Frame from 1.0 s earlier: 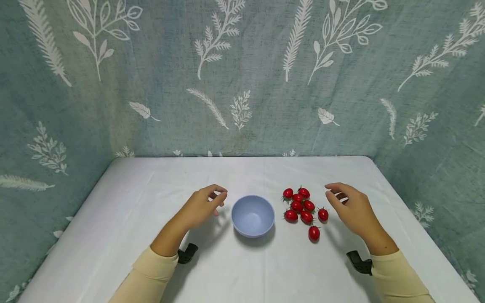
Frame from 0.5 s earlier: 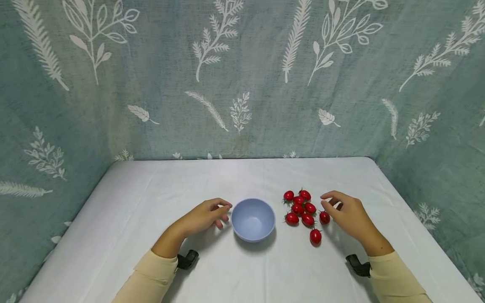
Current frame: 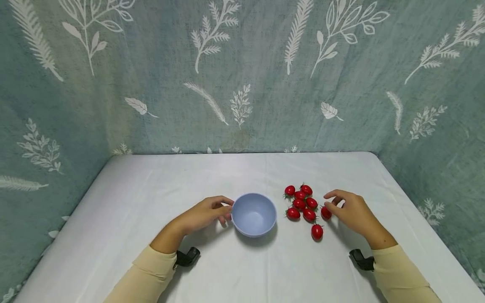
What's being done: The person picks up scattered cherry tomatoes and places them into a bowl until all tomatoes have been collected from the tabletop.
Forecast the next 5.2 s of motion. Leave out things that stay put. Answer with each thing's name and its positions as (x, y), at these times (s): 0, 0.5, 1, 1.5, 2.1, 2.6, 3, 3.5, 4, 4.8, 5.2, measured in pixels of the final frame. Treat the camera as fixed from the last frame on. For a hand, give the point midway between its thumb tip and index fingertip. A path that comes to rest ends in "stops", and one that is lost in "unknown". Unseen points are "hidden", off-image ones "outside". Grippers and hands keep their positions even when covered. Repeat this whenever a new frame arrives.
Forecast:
red cherry tomato: (326, 213) (326, 213) (326, 211) (326, 210) (326, 209) (325, 204) (321, 203) (311, 206) (298, 204) (274, 204) (265, 208)
right hand: (317, 201) (317, 207) (316, 211) (316, 211) (315, 210) (315, 204) (313, 202) (302, 205) (289, 204) (266, 205) (257, 209)

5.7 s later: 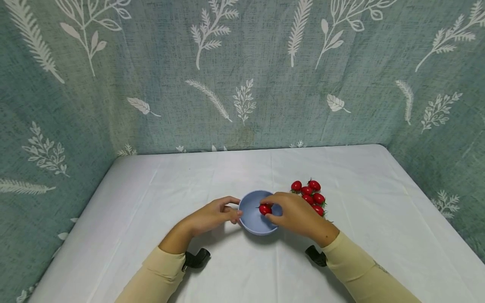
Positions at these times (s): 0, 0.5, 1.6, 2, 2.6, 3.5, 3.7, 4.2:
right hand: (257, 210) (255, 212) (254, 216) (258, 209) (275, 208) (297, 199) (301, 198) (307, 195)

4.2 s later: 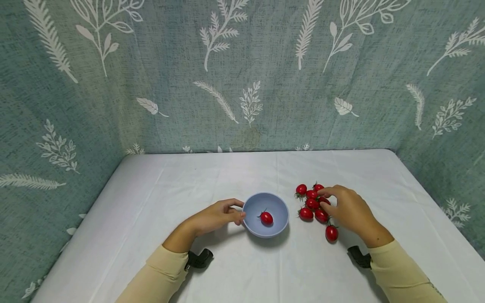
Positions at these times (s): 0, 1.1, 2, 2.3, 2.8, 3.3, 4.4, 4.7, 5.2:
red cherry tomato: (324, 203) (324, 203) (323, 203) (323, 203) (323, 202) (323, 199) (306, 203) (299, 206) (289, 212)
right hand: (312, 199) (315, 204) (315, 205) (315, 204) (315, 202) (314, 200) (298, 205) (292, 208) (281, 214)

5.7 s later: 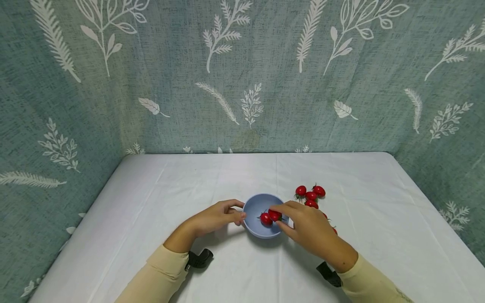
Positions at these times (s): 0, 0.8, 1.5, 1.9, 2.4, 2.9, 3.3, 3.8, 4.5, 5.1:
right hand: (267, 217) (261, 216) (264, 214) (263, 218) (262, 218) (260, 218) (262, 218) (268, 209) (304, 207) (308, 211)

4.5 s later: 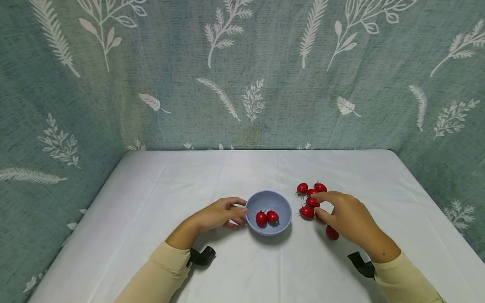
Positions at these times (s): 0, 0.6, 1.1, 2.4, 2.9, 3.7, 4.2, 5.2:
red cherry tomato: (322, 215) (322, 215) (322, 215) (323, 214) (322, 207) (312, 206) (299, 206) (277, 203)
red cherry tomato: (332, 232) (332, 232) (332, 232) (332, 232) (340, 234) hidden hidden (345, 232)
right hand: (306, 204) (309, 209) (311, 213) (312, 214) (310, 207) (301, 208) (289, 206) (267, 205)

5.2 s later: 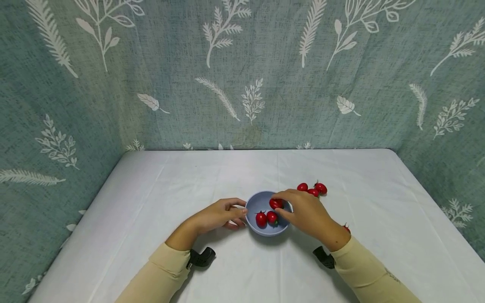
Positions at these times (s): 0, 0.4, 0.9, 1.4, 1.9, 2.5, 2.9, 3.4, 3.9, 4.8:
red cherry tomato: (277, 204) (274, 206) (273, 210) stops
right hand: (267, 205) (265, 208) (263, 210) (263, 212) (263, 210) (273, 200) (288, 193) (300, 196) (301, 204) (300, 210)

